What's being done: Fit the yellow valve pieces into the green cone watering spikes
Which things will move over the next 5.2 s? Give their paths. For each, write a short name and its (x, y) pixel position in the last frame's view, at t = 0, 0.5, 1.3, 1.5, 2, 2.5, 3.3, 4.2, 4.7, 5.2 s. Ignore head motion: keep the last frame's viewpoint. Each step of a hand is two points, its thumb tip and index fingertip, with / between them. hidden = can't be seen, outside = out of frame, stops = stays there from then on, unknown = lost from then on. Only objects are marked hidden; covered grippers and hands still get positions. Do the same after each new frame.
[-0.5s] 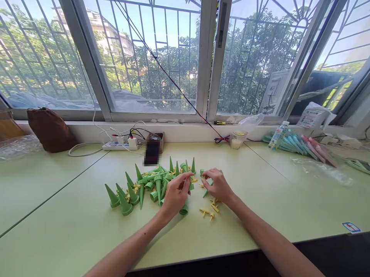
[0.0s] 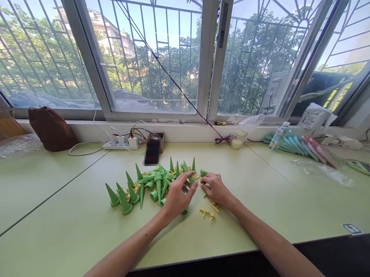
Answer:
small yellow valve piece: (202, 184) (199, 175) (196, 176) (195, 177) (196, 178) (195, 178) (195, 178) (195, 181) stops
left hand: (196, 183)/(197, 173) (192, 182)/(192, 171) (193, 184)/(194, 172) (193, 185)/(195, 173) (194, 186)/(197, 175) (194, 187)/(197, 176) (194, 187)/(197, 176) (195, 191)/(199, 180) stops
right hand: (203, 185)/(201, 186) (204, 175)/(198, 177) (203, 176)/(197, 178) (203, 177)/(196, 178) (202, 177)/(197, 178) (201, 178)/(196, 179) (200, 179)/(196, 179) (198, 180)/(197, 186) (198, 180)/(198, 188) (198, 181)/(200, 191)

